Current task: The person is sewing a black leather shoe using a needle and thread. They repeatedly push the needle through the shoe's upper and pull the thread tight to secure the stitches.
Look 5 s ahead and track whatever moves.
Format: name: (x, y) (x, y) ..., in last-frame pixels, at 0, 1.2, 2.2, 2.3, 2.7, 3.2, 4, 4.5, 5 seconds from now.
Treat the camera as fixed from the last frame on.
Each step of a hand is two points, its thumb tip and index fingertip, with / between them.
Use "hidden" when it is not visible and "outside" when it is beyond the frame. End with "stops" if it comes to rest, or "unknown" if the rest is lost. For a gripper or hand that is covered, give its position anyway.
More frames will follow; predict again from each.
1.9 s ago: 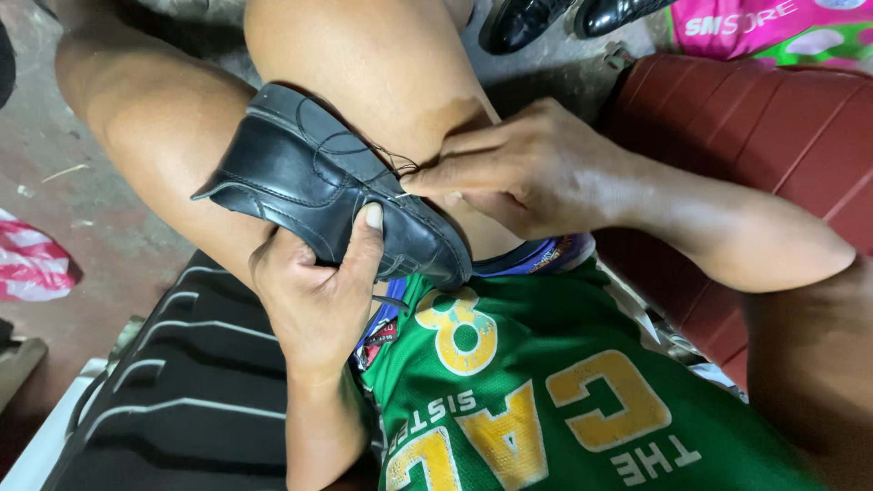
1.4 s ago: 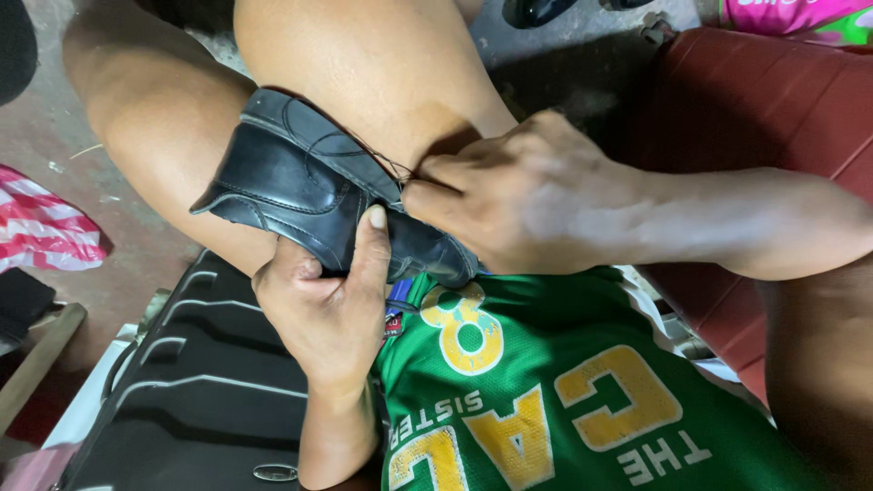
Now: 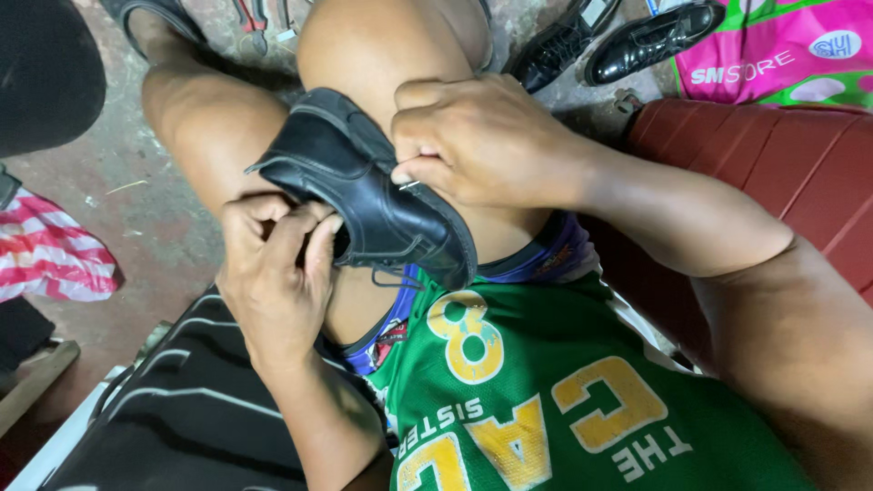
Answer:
black leather shoe: (366, 194) (362, 187) (365, 190) (363, 189) (357, 193) (372, 191) (413, 178) (366, 198) (361, 194)
yellow-handled sewing awl: (412, 184) (466, 165) (466, 165) (466, 165) (444, 175) (471, 154) (474, 129) (424, 190) (411, 193)
black thread: hidden (453, 130) (445, 161) (447, 156) (431, 173) (488, 189) (471, 143) (245, 242) (239, 241)
left hand: (337, 216)/(312, 202) (322, 212)/(306, 210) (343, 215)/(326, 211) (340, 217)/(322, 215) (340, 224)/(326, 216) (334, 216)/(322, 208) (334, 172)/(362, 170) (344, 228)/(345, 237) (348, 214)/(355, 208)
right hand: (398, 180)/(423, 160) (511, 120)/(510, 114) (448, 154)/(452, 128) (451, 150)/(443, 126) (432, 173)/(435, 160) (564, 240)/(568, 232) (426, 156)/(422, 151) (440, 202)/(431, 187) (449, 205)/(423, 190)

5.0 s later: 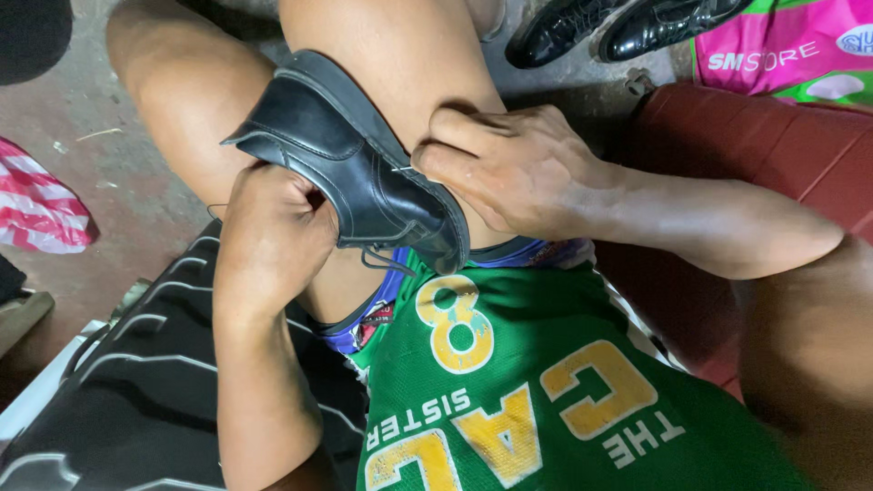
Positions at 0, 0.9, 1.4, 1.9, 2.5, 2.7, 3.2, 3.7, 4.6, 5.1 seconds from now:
black leather shoe: (355, 164) (349, 160) (340, 122) (340, 123) (365, 133) (372, 137) (385, 140) (374, 160) (357, 162) (351, 171)
yellow-handled sewing awl: (412, 166) (447, 159) (468, 155) (469, 161) (471, 167) (523, 149) hidden hidden (451, 171) (475, 170)
black thread: (214, 210) (464, 148) (478, 140) (465, 149) (425, 182) (413, 257) (469, 126) (465, 142) (266, 206) (454, 136)
left hand: (339, 186)/(347, 179) (299, 188)/(291, 176) (462, 155)/(450, 146) (459, 165)/(456, 151) (369, 174)/(350, 144) (389, 207)/(369, 143) (450, 210)/(357, 84) (457, 198)/(355, 74) (162, 202)/(158, 254) (332, 210)/(313, 214)
right hand: (453, 182)/(425, 164) (500, 118)/(570, 91) (482, 167)/(528, 137) (478, 174)/(518, 144) (468, 196)/(471, 182) (478, 186)/(479, 178) (470, 89)/(472, 70) (514, 158)/(496, 109) (403, 211)/(406, 135) (465, 234)/(439, 113)

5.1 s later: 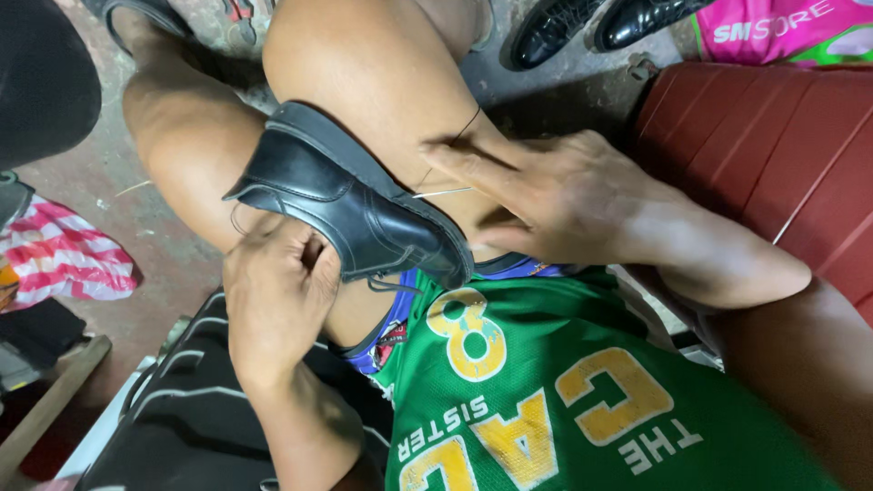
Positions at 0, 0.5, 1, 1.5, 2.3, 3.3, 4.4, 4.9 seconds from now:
black leather shoe: (348, 199) (352, 189) (347, 178) (351, 187) (347, 185) (350, 188) (355, 191) (361, 212)
yellow-handled sewing awl: (457, 191) (459, 175) (437, 192) (453, 122) (401, 186) (397, 179) (427, 178) (441, 181)
black thread: (439, 157) (244, 208) (468, 106) (430, 141) (447, 119) (447, 119) (278, 233) (382, 155)
left hand: (333, 237)/(317, 243) (330, 231)/(316, 246) (345, 228)/(338, 226) (353, 234)/(335, 214) (370, 199)/(355, 189) (377, 202)/(358, 196) (255, 244)/(263, 256) (343, 242)/(334, 237)
right hand: (459, 249)/(418, 140) (452, 198)/(468, 183) (401, 219)/(423, 221) (496, 106)/(466, 126) (439, 223)/(412, 176) (443, 197)/(411, 167) (416, 186)/(420, 172) (416, 199)/(417, 187)

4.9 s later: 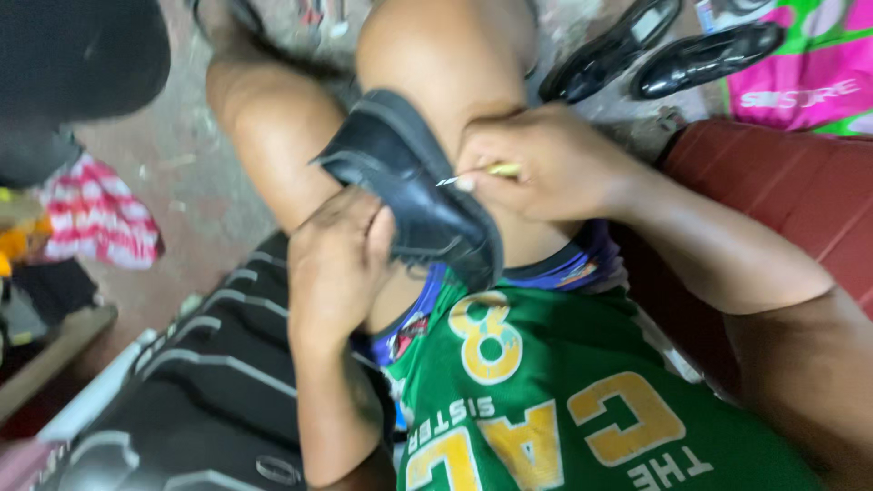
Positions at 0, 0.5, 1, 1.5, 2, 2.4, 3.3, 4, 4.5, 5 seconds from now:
black leather shoe: (409, 191) (419, 177) (419, 174) (405, 178) (417, 167) (380, 167) (336, 151) (433, 163) (434, 179) (427, 161)
yellow-handled sewing awl: (491, 170) (452, 166) (455, 168) (459, 166) (571, 141) (522, 157) (434, 184) (556, 116) (548, 155) (485, 164)
black thread: (446, 135) (536, 88) (548, 80) (321, 184) (511, 140) (536, 142) hidden (528, 119) (571, 116) (537, 116)
left hand: (384, 219)/(377, 213) (321, 190)/(334, 194) (387, 189)/(389, 189) (386, 197)/(393, 192) (397, 208)/(379, 200) (464, 195)/(466, 181) (401, 118)/(355, 59) (493, 192)/(401, 84) (370, 195)/(380, 176) (248, 211)/(240, 249)
right hand: (465, 184)/(468, 173) (468, 171)/(466, 165) (469, 183)/(470, 165) (466, 183)/(508, 150) (534, 160)/(595, 146) (499, 184)/(520, 166) (417, 213)/(407, 197) (585, 115)/(569, 70) (526, 187)/(498, 129) (457, 210)/(463, 142)

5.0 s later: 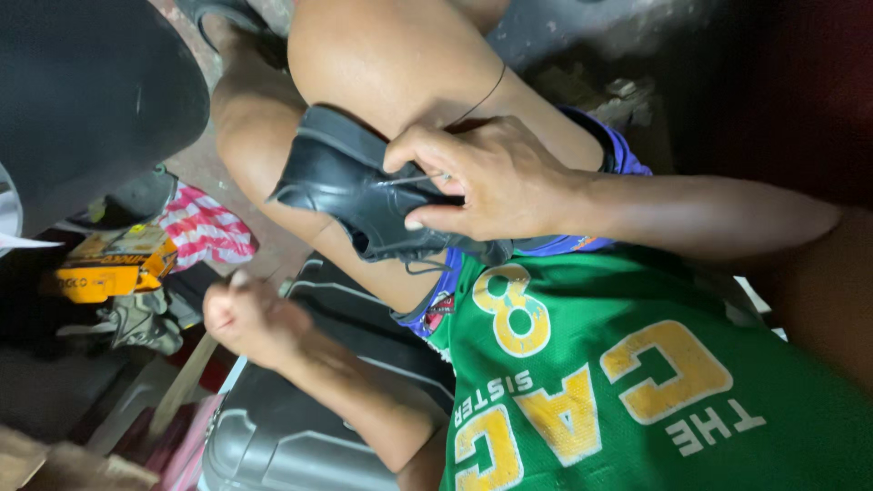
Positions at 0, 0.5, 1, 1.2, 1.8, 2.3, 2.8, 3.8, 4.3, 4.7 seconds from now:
black leather shoe: (368, 194) (375, 205) (372, 201) (373, 198) (383, 210) (362, 200) (351, 200) (360, 204) (357, 202) (366, 228)
yellow-handled sewing awl: (431, 176) (464, 184) (471, 175) (470, 146) (397, 124) (399, 196) (390, 191) (395, 192) (408, 189) (418, 187)
black thread: (477, 102) (450, 133) (271, 228) (265, 222) (464, 85) (418, 110) (418, 110) (418, 110) (418, 110) (272, 289)
left hand: (250, 267)/(255, 300) (360, 220)/(349, 217) (343, 222)/(333, 250) (351, 229)/(345, 213) (361, 243)/(358, 237) (374, 213)/(359, 209) (371, 209)/(356, 209) (367, 217)/(357, 218) (376, 208)/(363, 211) (254, 281)/(271, 279)
right hand: (417, 229)/(398, 163) (495, 241)/(420, 143) (471, 195)/(490, 170) (430, 178)/(453, 180) (412, 163)/(435, 182) (455, 204)/(403, 183) (458, 228)/(396, 180) (433, 189)/(399, 184) (417, 196)/(399, 172) (400, 204)/(406, 189)

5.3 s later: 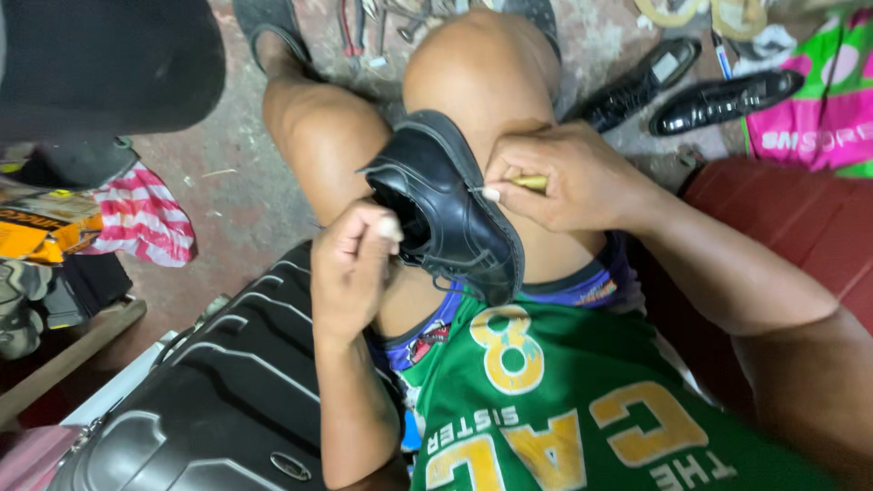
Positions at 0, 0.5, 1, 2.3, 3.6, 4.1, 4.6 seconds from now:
black leather shoe: (445, 207) (439, 209) (430, 190) (427, 139) (411, 145) (444, 173) (433, 193)
yellow-handled sewing awl: (521, 183) (472, 192) (461, 178) (523, 174) (515, 193) (529, 182) (543, 172)
black thread: (396, 243) (471, 181) (542, 123) (563, 113) (485, 183) (513, 138) (521, 137)
left hand: (391, 215)/(394, 226) (405, 211)/(401, 218) (402, 212)/(395, 225) (514, 177)/(506, 161) (506, 213)/(463, 103) (505, 207)/(430, 105) (367, 195)/(370, 188)
right hand: (491, 194)/(497, 184) (485, 206)/(488, 193) (504, 215)/(485, 179) (535, 184)/(574, 167) (490, 222)/(487, 195) (713, 106)/(709, 69) (508, 197)/(496, 138)

